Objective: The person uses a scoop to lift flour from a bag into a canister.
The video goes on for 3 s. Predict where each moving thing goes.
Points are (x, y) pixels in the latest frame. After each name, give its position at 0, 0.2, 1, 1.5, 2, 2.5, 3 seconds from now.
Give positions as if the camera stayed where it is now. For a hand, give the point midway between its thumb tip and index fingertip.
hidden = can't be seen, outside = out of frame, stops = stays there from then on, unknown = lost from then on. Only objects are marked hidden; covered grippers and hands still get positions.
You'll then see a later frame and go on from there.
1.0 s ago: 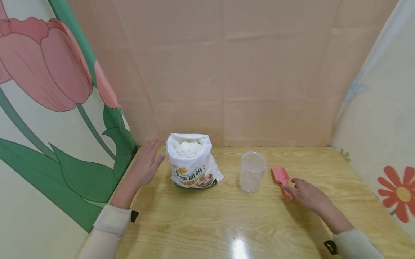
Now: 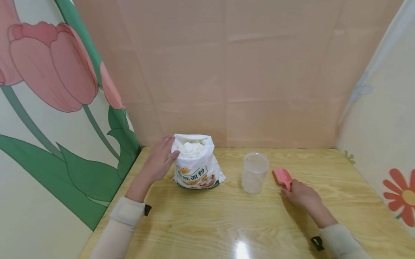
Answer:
pink plastic scoop: (284, 178) (284, 178) (286, 175) (291, 169) (289, 153) (271, 141) (233, 139)
right hand: (296, 191) (295, 189) (302, 183) (313, 176) (313, 161) (294, 145) (256, 139)

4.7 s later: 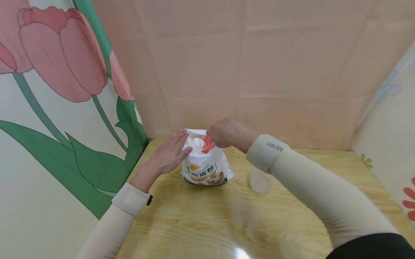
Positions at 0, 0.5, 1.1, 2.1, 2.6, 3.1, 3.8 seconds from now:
pink plastic scoop: (208, 142) (205, 145) (206, 145) (211, 138) (223, 131) (250, 130) (275, 143)
right hand: (223, 140) (218, 144) (222, 142) (230, 140) (244, 135) (271, 136) (296, 149)

